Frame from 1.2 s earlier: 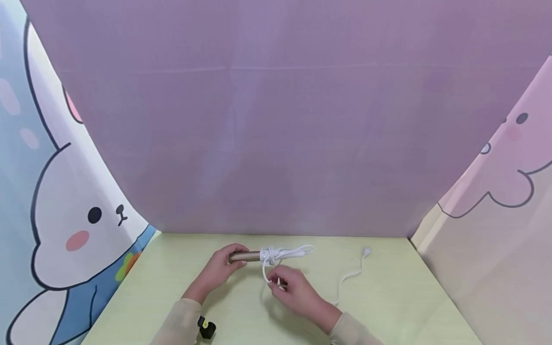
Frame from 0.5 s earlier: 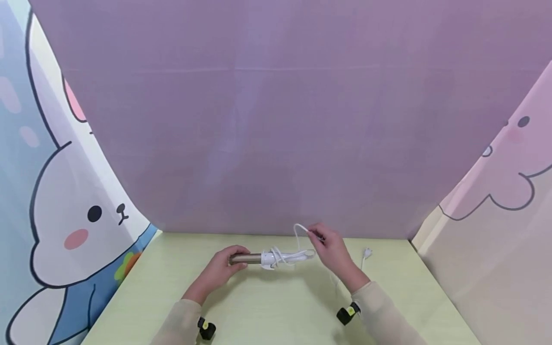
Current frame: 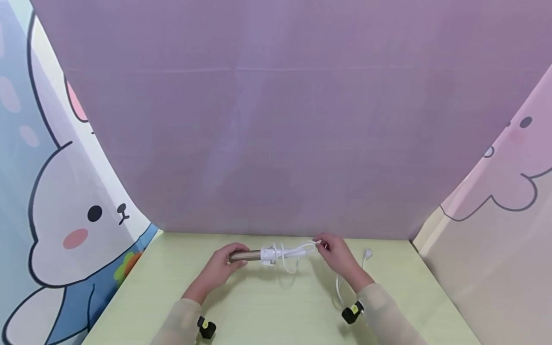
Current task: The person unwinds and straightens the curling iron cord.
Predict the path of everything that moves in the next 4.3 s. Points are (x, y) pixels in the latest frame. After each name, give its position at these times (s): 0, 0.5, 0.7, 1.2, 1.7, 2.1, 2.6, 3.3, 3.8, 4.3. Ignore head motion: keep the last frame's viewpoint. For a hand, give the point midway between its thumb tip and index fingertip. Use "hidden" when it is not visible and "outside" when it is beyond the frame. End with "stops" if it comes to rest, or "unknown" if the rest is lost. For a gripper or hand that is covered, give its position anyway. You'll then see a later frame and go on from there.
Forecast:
right hand: (313, 244) (306, 261) (302, 267) (295, 266) (298, 242) (311, 227) (319, 224) (329, 239) (323, 254) (322, 240)

